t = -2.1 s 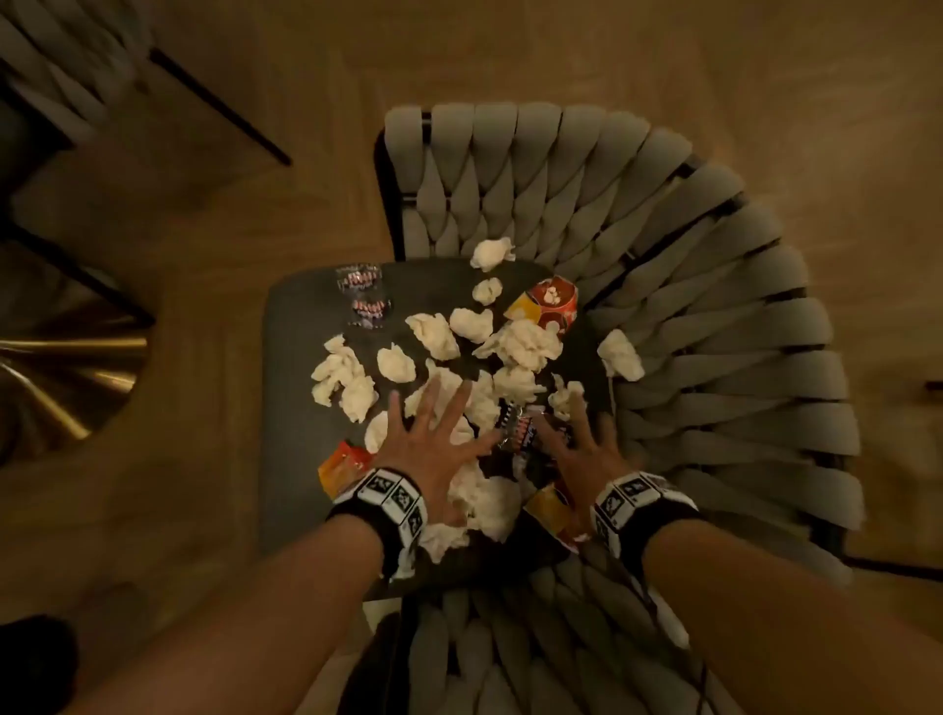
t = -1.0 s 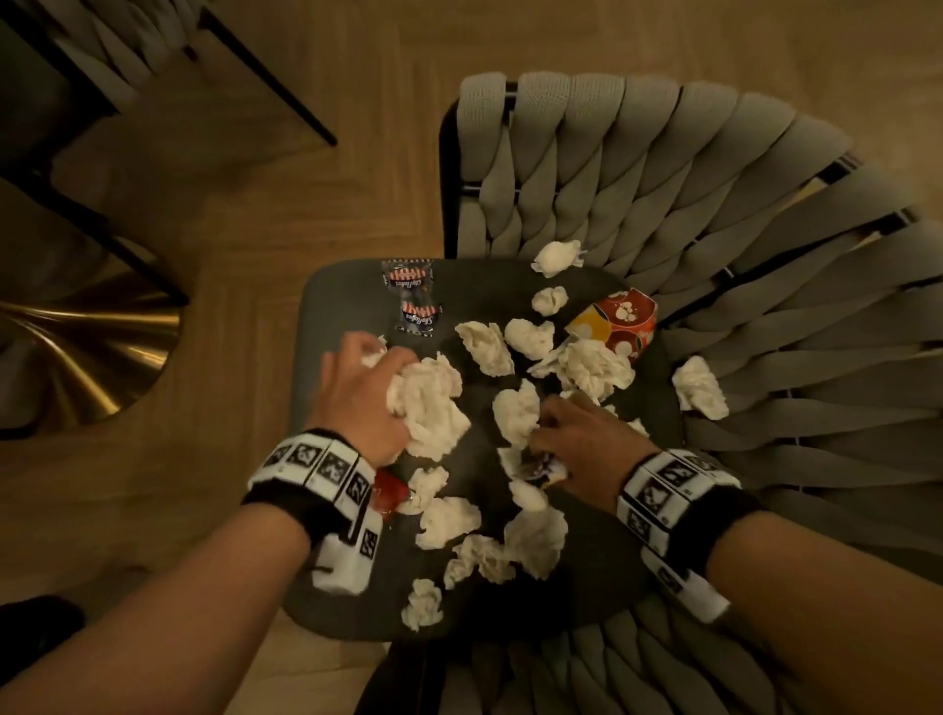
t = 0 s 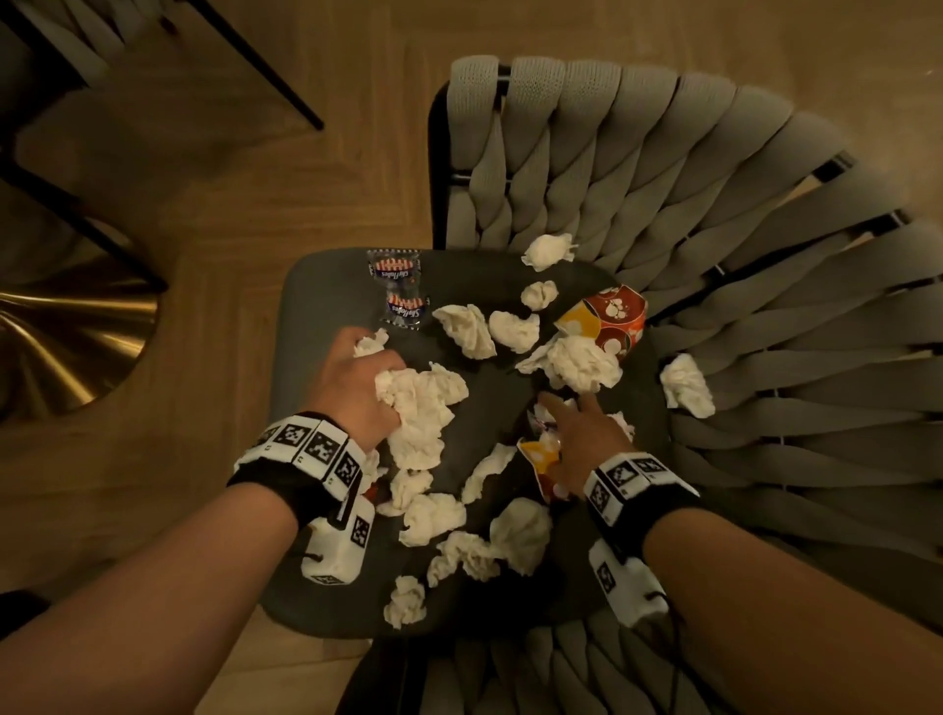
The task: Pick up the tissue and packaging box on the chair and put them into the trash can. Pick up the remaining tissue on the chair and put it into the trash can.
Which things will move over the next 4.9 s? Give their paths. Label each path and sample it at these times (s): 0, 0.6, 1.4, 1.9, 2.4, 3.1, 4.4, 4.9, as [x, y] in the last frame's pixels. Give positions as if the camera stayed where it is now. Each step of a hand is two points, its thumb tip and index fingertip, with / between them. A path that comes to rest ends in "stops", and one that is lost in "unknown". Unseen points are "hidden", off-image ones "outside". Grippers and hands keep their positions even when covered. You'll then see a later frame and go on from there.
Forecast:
bunch of crumpled white tissues: [417, 408] [344, 422] outside outside [12, 640] [12, 640] [12, 640] hidden
red and yellow paper packaging: [542, 463] [584, 493] outside hidden hidden outside hidden hidden
left hand: [385, 413]/[403, 373] [311, 442]/[301, 380] outside unknown
right hand: [558, 488]/[540, 402] [563, 496]/[561, 407] outside unknown

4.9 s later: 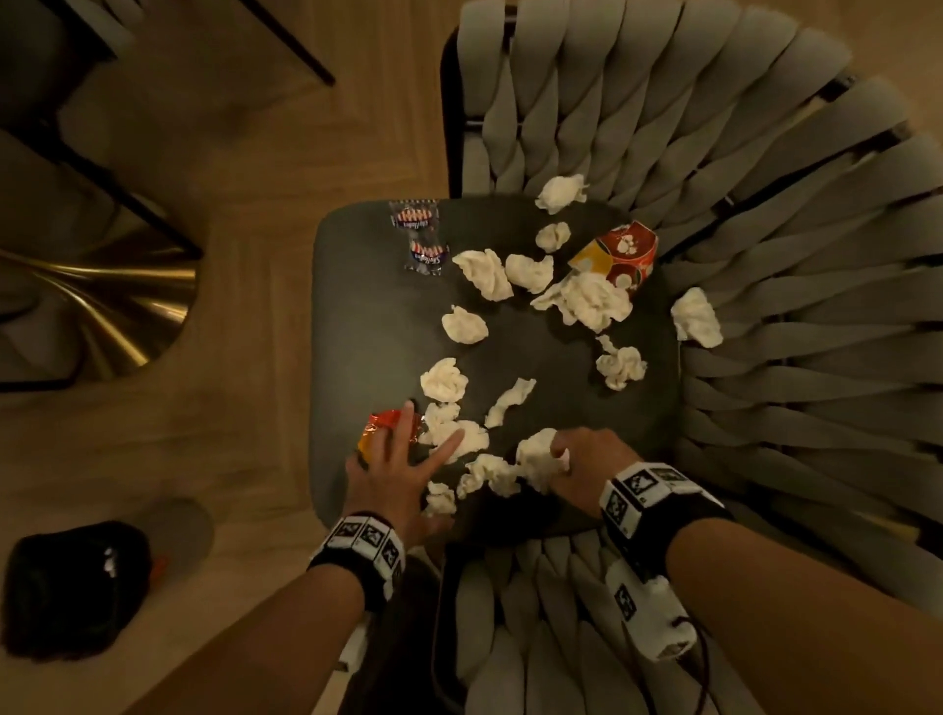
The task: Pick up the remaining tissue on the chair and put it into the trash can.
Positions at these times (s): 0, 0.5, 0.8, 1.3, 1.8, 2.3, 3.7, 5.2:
red and yellow paper packaging: [619, 255] [619, 255] [619, 255] [619, 255] [619, 255] [619, 255] [593, 259] outside
bunch of crumpled white tissues: [458, 436] [450, 417] [451, 417] [483, 349] [474, 283] [423, 219] [520, 287] outside
bunch of crumpled white tissues: [539, 458] [485, 462] [590, 367] [650, 328] [653, 317] [680, 304] [591, 283] outside
orange snack wrapper: [383, 432] [409, 410] [420, 376] [440, 316] hidden hidden hidden outside
left hand: [456, 525]/[458, 429] [449, 448]/[462, 427] [451, 441]/[463, 423] [509, 385]/[503, 322] [482, 319]/[497, 289] [464, 272]/[440, 224] [513, 321]/[529, 286] outside
right hand: [550, 480]/[553, 453] [495, 475]/[496, 435] [587, 396]/[601, 361] [641, 356]/[656, 325] [660, 335]/[667, 318] [680, 328]/[690, 314] [590, 290]/[587, 243] outside

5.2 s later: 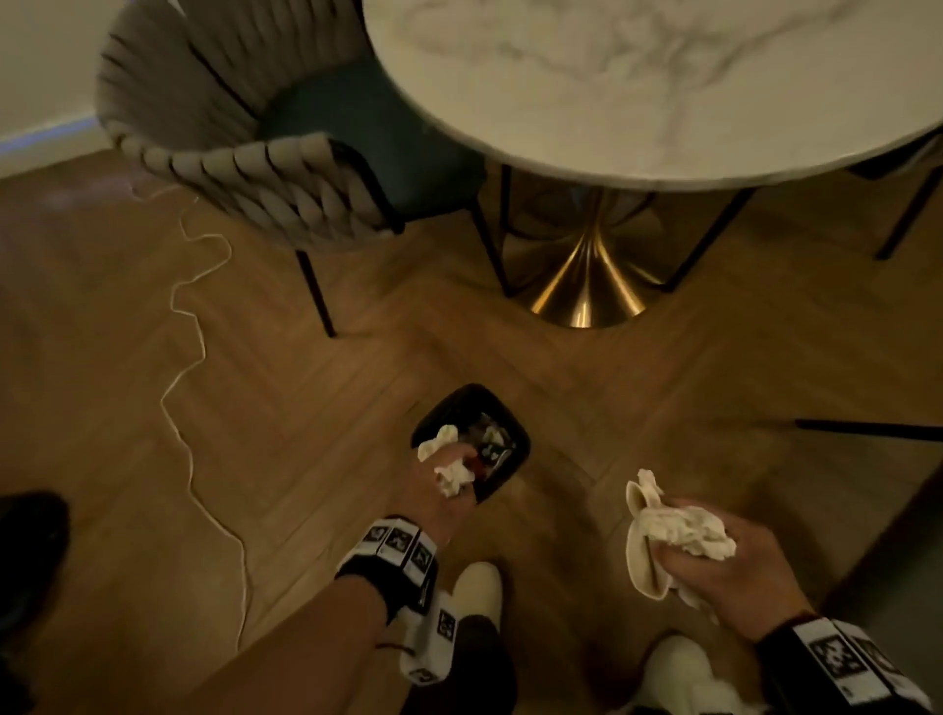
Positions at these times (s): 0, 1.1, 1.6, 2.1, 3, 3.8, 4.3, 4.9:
red and yellow paper packaging: [645, 553] hidden [468, 463] stops
bunch of crumpled white tissues: [446, 460] hidden [474, 438] stops
bunch of crumpled white tissues: [685, 534] [461, 446] [479, 438] stops
orange snack wrapper: [474, 467] [449, 417] hidden hidden hidden hidden hidden hidden
left hand: [470, 489]/[478, 458] [412, 519]/[419, 507] [388, 538]/[397, 528] unknown
right hand: [656, 559]/[649, 517] [455, 459]/[454, 431] [496, 516]/[502, 494] unknown

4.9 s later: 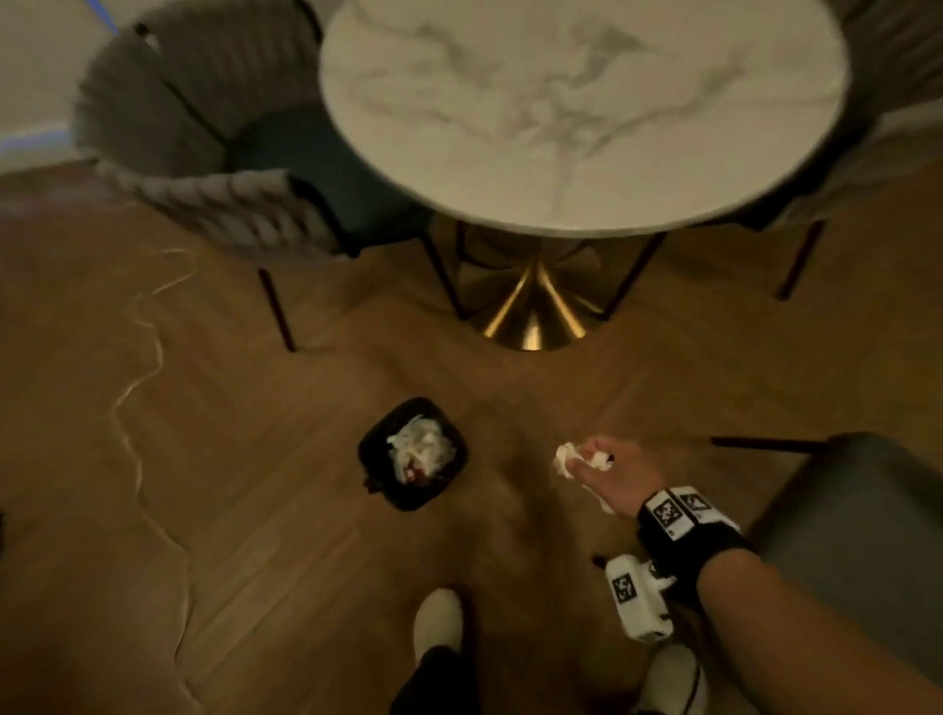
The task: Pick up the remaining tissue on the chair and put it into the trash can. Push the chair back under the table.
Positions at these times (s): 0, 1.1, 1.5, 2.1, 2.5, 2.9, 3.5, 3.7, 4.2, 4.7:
grey woven chair: [862, 553] [862, 553] [862, 553] [862, 553] outside [927, 674] [787, 654] [770, 644] [683, 537] [625, 443]

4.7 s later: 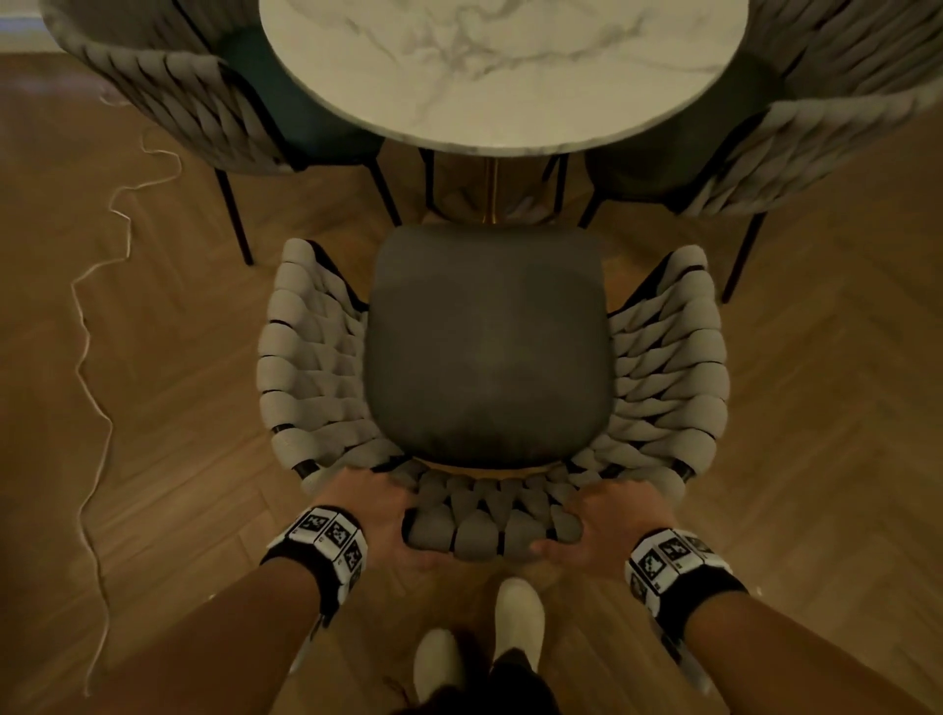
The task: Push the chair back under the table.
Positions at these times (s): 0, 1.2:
grey woven chair: [491, 376] [476, 324]
left hand: [462, 564]/[434, 517] [407, 442]/[361, 421]
right hand: [530, 554]/[571, 520] [479, 436]/[527, 424]

